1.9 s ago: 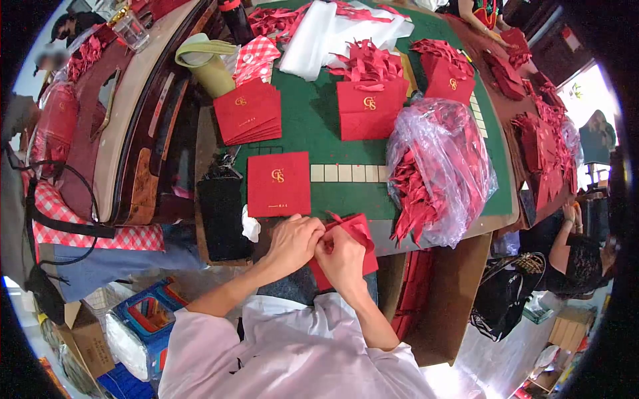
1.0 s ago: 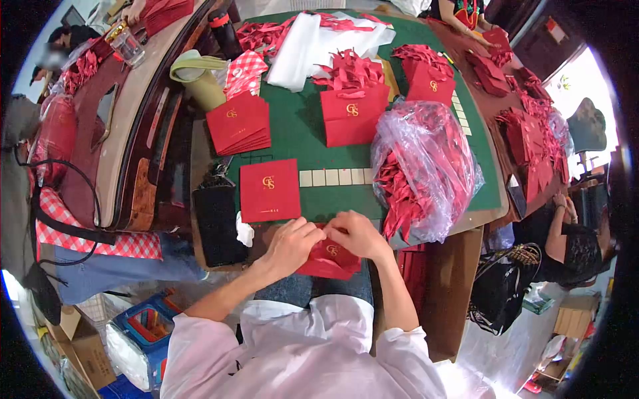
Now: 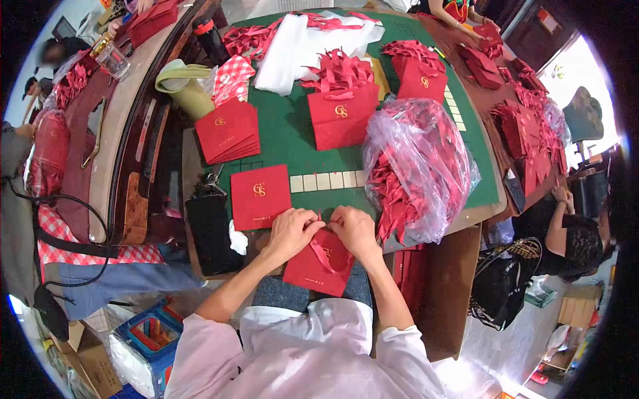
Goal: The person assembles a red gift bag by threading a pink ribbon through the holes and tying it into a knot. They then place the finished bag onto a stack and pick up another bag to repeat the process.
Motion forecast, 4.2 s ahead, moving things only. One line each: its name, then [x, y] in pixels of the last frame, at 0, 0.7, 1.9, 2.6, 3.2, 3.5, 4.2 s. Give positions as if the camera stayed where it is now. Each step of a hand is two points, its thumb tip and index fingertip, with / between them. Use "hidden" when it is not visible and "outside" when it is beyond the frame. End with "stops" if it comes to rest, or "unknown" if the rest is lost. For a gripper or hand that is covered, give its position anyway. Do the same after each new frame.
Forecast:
red gift bag with gold logo: [321, 261] [323, 261] [311, 253] [324, 246] [325, 248] [326, 252] [329, 254]
pink ribbon: [329, 261] [330, 263] [333, 200] [325, 199] [320, 194] [320, 200] [322, 202]
left hand: [322, 224]/[313, 223] [327, 231]/[320, 227] [307, 272]/[300, 243] [355, 270]/[343, 249] [328, 236]/[330, 217] [327, 238]/[329, 223] [330, 237]/[332, 228]
right hand: [329, 224]/[336, 219] [333, 221]/[329, 217] [323, 230]/[327, 214] [386, 236]/[381, 232] [344, 259]/[344, 253] [343, 243]/[345, 239] [343, 237]/[348, 236]

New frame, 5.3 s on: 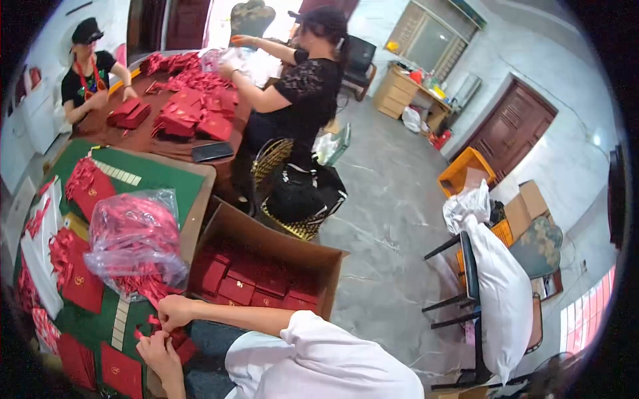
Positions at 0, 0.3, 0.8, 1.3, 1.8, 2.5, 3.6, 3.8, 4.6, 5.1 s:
red gift bag with gold logo: [180, 345] [183, 346] [182, 350] [158, 349] [152, 344] [152, 344] [158, 346] [159, 346] [156, 351] [166, 353]
pink ribbon: [152, 321] [154, 316] [144, 320] [135, 322] [125, 325] [125, 325] [125, 329] [126, 329] [124, 332] [131, 340]
pink ribbon: hidden hidden [165, 323] [165, 312] [144, 323] [140, 326] [148, 320] [148, 319] [149, 327] [171, 354]
left hand: [169, 340]/[164, 338] [173, 340]/[165, 336] [166, 335]/[158, 336] [144, 330]/[137, 330] [148, 324]/[136, 310] [149, 337]/[151, 332] [137, 351]/[131, 346] [137, 350]/[133, 347] [141, 350]/[134, 350] [148, 353]/[144, 354]
right hand: [167, 329]/[167, 325] [170, 330]/[173, 325] [165, 318]/[170, 319] [198, 295]/[197, 291] [154, 327]/[148, 322] [139, 322]/[134, 322] [143, 343]/[144, 340] [143, 345]/[144, 342] [141, 349]/[135, 344] [145, 345]/[151, 339]

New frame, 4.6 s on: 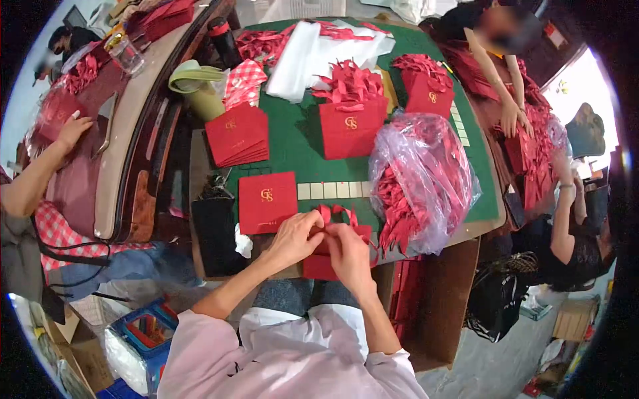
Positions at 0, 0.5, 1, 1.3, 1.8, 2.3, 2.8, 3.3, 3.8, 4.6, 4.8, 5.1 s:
red gift bag with gold logo: [332, 252] [336, 264] [333, 261] [335, 263] [336, 263] [337, 262] [343, 263] [343, 261] [339, 276] [300, 244] [313, 153] [331, 126]
pink ribbon: [337, 210] [332, 221] [330, 221] [331, 216] [332, 215] [332, 215] [335, 215] [339, 217] [368, 239] [305, 185] [301, 95] hidden
pink ribbon: [363, 242] [341, 274] [342, 266] [342, 258] [342, 262] [343, 263] [346, 263] [351, 265] [356, 234] [286, 210] [303, 119] hidden
left hand: [324, 234]/[319, 225] [331, 250]/[327, 246] [328, 242]/[324, 235] [331, 230]/[325, 225] [332, 230]/[327, 226] [335, 231]/[331, 229] [342, 235]/[339, 234] [342, 233]/[341, 221] [328, 291]/[321, 257] [282, 261]/[270, 219] [298, 170]/[280, 142] [318, 137]/[302, 116]
right hand: [330, 237]/[332, 230] [334, 238]/[340, 239] [338, 217]/[336, 220] [354, 210]/[351, 212] [345, 219]/[350, 221] [349, 224]/[351, 224] [351, 226]/[349, 222] [357, 226]/[355, 226] [379, 210]/[377, 210] [345, 250]/[346, 242] stops

